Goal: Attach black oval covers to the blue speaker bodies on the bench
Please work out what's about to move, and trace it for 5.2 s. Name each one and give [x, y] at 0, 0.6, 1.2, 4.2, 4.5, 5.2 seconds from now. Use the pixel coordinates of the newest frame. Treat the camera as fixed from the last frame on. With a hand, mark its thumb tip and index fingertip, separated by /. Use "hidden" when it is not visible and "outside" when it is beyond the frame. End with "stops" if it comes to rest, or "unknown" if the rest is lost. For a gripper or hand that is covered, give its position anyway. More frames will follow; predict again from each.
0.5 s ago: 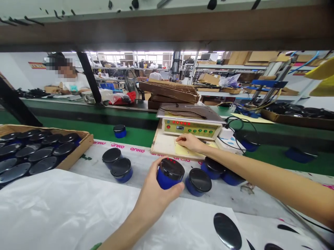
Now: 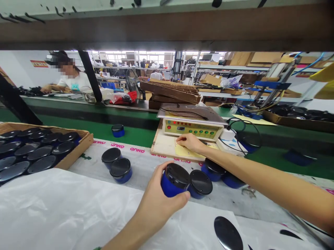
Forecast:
blue speaker with black top: [175, 180] [176, 182] [155, 159] hidden hidden hidden
blue speaker with black top: [121, 170] [121, 170] [121, 170] outside outside outside
left hand: [187, 189]/[173, 164] [188, 193]/[175, 165] [147, 149]/[157, 153] outside/[192, 224] outside/[212, 241] outside/[219, 246]
right hand: [175, 141]/[176, 140] [174, 140]/[175, 139] [164, 168]/[167, 170] unknown

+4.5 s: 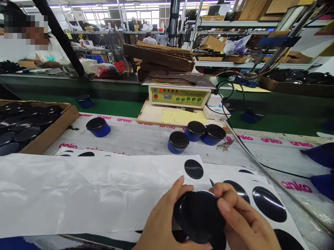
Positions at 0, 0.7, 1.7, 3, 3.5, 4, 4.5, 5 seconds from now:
blue speaker with black top: [188, 212] [190, 213] [190, 213] [111, 98] stops
blue speaker with black top: [98, 127] [98, 127] [98, 127] [119, 135] [169, 188] [188, 210] [187, 206] [191, 208]
glossy black oval cover: hidden [192, 211] [199, 215] [121, 97] stops
glossy black oval cover: [194, 169] [194, 169] [194, 169] [194, 169] [205, 182] [226, 206] [208, 214] [196, 209]
left hand: [205, 249]/[182, 178] [202, 242]/[185, 180] [195, 233]/[187, 181] [144, 151]/[131, 135] [180, 192]/[163, 170] [197, 229]/[183, 179] [207, 243]/[187, 174] [199, 236]/[188, 174]

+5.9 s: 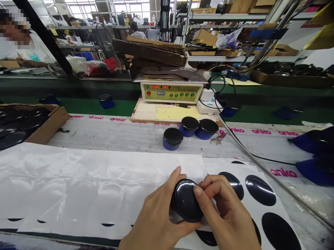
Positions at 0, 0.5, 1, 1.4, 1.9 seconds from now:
blue speaker with black top: [187, 200] [128, 115] [113, 98] stops
blue speaker with black top: [173, 138] [173, 138] [173, 138] [161, 130] [162, 128]
blue speaker with black top: [189, 126] [189, 126] [189, 126] [184, 134] [187, 168]
glossy black oval cover: [189, 200] [125, 110] [112, 94] stops
left hand: [196, 221]/[182, 169] [136, 122]/[138, 111] [170, 129]/[173, 115] [165, 136]/[165, 114] [195, 184]/[198, 141]
right hand: [199, 188]/[205, 203] [235, 171]/[249, 187] [196, 136]/[193, 118] [188, 141]/[177, 127] [201, 161]/[195, 154]

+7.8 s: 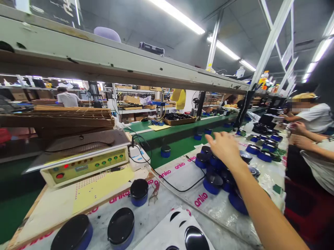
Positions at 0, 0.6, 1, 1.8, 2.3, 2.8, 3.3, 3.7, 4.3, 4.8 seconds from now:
blue speaker with black top: [73, 235] [73, 235] [73, 235] [66, 243] outside outside [116, 213] stops
blue speaker with black top: [121, 228] [121, 228] [121, 228] [106, 227] [110, 229] [114, 221] outside outside [46, 248] [49, 246]

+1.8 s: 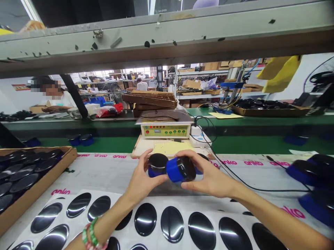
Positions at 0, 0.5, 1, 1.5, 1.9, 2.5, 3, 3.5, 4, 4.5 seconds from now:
blue speaker with black top: [158, 165] [155, 170] [155, 171] [182, 168] stops
blue speaker with black top: [181, 169] [182, 172] [186, 168] [179, 230] [184, 212] [147, 163] stops
left hand: [166, 175]/[152, 150] [162, 175]/[152, 154] [162, 176]/[155, 154] [188, 176]/[182, 159] [194, 249]/[180, 184] [155, 170]/[148, 154] outside outside outside outside
right hand: [182, 187]/[176, 157] [182, 183]/[173, 158] [187, 179]/[180, 155] outside/[162, 237] [193, 237]/[182, 183] outside/[248, 249] outside/[240, 218] outside/[234, 219] outside/[230, 233] outside/[231, 235]

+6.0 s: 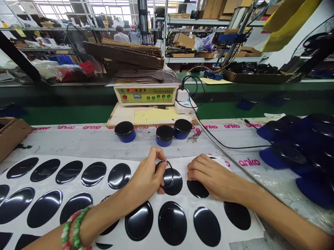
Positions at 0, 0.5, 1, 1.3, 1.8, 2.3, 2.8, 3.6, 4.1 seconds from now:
thin black trim ring: [165, 174] [165, 173] [165, 174] [169, 178] [172, 197] [132, 150] [173, 175] [175, 182] [162, 187]
thin black trim ring: [198, 186] [198, 185] [211, 182] [221, 181] [191, 200] [133, 152] [173, 177] [175, 184] [163, 188]
left hand: [168, 162]/[165, 161] [169, 164]/[170, 165] [171, 160]/[172, 160] [176, 163]/[182, 168] [183, 194]/[193, 199] [144, 143]/[152, 138] [169, 165]/[182, 171] [178, 173]/[178, 175] [161, 181]/[157, 189]

